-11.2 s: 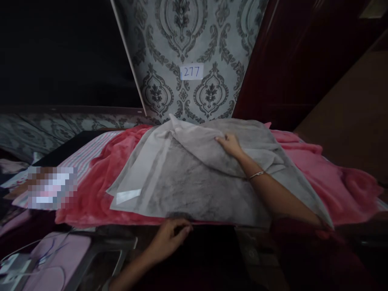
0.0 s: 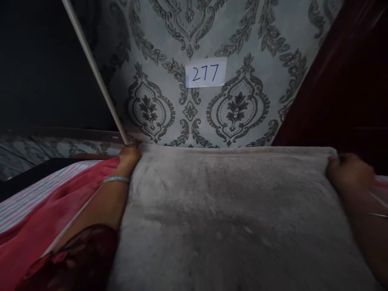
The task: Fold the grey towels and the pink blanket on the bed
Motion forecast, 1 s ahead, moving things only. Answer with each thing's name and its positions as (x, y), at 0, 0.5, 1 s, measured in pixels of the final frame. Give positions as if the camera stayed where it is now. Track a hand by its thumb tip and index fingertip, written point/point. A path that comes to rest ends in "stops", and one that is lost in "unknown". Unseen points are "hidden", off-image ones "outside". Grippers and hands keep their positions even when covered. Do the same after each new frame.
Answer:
grey towel: (230, 218) (215, 220) (218, 227)
left hand: (140, 147)/(137, 148) (200, 171)/(203, 160) (198, 163)/(198, 158)
right hand: (325, 150)/(333, 158) (230, 179)/(222, 164) (240, 169)/(234, 160)

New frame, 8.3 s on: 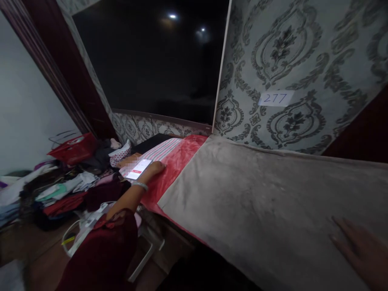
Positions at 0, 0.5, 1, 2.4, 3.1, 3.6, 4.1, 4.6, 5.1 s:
grey towel: (282, 210) (282, 210) (282, 210) (254, 185) (280, 176) stops
pink blanket: (176, 166) (176, 166) (176, 166) (176, 166) outside outside outside outside outside
left hand: (165, 166)/(161, 169) (153, 177)/(150, 179) (150, 174)/(150, 171) (264, 180)/(265, 172) (328, 194)/(328, 187) stops

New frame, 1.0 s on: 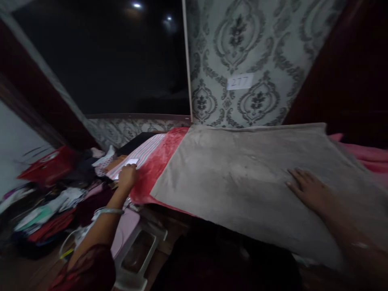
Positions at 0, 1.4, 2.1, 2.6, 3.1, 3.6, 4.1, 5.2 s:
grey towel: (255, 178) (231, 161) (250, 149) stops
pink blanket: (367, 158) (367, 158) outside outside outside outside outside outside
left hand: (136, 171)/(135, 169) (237, 155)/(237, 148) (284, 155)/(284, 150) (284, 154)/(284, 150) (284, 155)/(284, 150) (285, 155)/(285, 150) (285, 155)/(284, 150) (282, 160)/(285, 156)
right hand: (284, 181)/(285, 169) (360, 175)/(362, 164) outside outside outside outside outside (371, 124)/(368, 125)

